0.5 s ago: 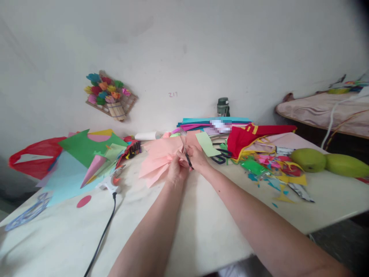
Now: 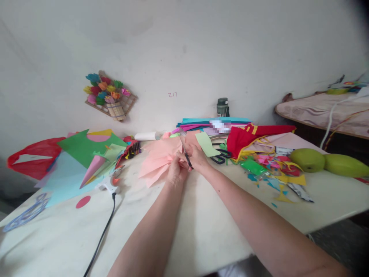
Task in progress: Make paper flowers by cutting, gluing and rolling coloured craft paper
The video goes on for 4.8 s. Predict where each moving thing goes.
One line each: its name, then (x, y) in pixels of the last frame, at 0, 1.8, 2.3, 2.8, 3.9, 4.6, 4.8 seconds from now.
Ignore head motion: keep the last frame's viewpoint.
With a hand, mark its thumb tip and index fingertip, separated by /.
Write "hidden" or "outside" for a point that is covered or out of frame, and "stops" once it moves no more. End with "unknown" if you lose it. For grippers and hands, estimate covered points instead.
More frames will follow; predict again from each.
large peach crepe paper sheet: (164, 156) (158, 144) (165, 123) (195, 132) (204, 136) stops
small black-handled scissors: (186, 155) (202, 145) (208, 139) (208, 130) (197, 145) stops
left hand: (182, 150)/(187, 147) (179, 151)/(177, 152) (180, 144)/(178, 143) unknown
right hand: (180, 155)/(188, 145) (196, 147)/(197, 148) (200, 144)/(202, 144) (206, 140)/(208, 133) (200, 150)/(201, 148) (189, 158)/(188, 157) (185, 158)/(183, 159)

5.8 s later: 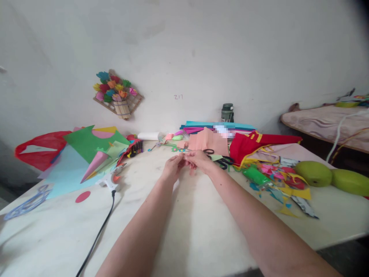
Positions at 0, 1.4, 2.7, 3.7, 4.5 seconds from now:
narrow peach crepe paper strip: (189, 165) (183, 173) (190, 171) (178, 176) (179, 176)
left hand: (183, 152)/(186, 158) (178, 152)/(178, 153) (191, 158)/(193, 159) (173, 151)/(173, 152) (173, 151)/(175, 154)
right hand: (182, 157)/(186, 161) (218, 156)/(218, 151) (217, 145)/(215, 140) (194, 156)/(196, 160) (194, 158)/(195, 161)

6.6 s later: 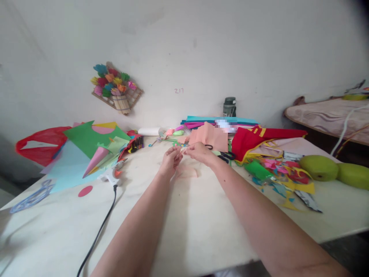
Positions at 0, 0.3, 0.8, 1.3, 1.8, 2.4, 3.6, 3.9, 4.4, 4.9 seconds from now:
left hand: (181, 149)/(181, 150) (184, 151)/(184, 155) (180, 149)/(179, 153) (180, 149)/(179, 152) (178, 148)/(176, 154) (179, 148)/(180, 155) (183, 153)/(182, 156) stops
right hand: (185, 152)/(186, 157) (187, 152)/(189, 157) (187, 149)/(183, 147) (186, 151)/(181, 148) (186, 151)/(181, 148) (186, 152)/(179, 150) (186, 151)/(185, 152) (186, 152)/(184, 153) (187, 153)/(185, 154) (186, 154)/(185, 156)

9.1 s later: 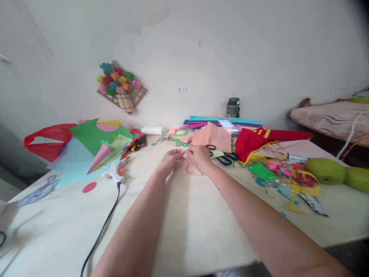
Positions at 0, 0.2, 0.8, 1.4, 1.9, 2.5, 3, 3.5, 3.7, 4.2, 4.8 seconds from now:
left hand: (185, 153)/(185, 156) (185, 154)/(184, 156) (185, 151)/(185, 155) (185, 149)/(183, 154) (181, 147)/(179, 153) (179, 146)/(178, 151) (180, 145)/(179, 151) (184, 147)/(183, 151) stops

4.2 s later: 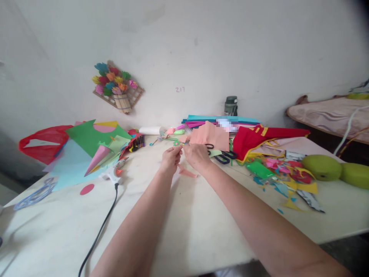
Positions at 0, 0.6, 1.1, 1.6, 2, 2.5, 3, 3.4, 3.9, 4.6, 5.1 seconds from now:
right hand: (185, 149)/(185, 151) (185, 150)/(185, 152) (184, 149)/(183, 153) (186, 151)/(185, 152) (185, 149)/(186, 152) (186, 153)/(186, 157) (189, 150)/(186, 152) (188, 149)/(187, 151) (184, 154)/(186, 159) (187, 152)/(185, 154) (182, 150)/(185, 149)

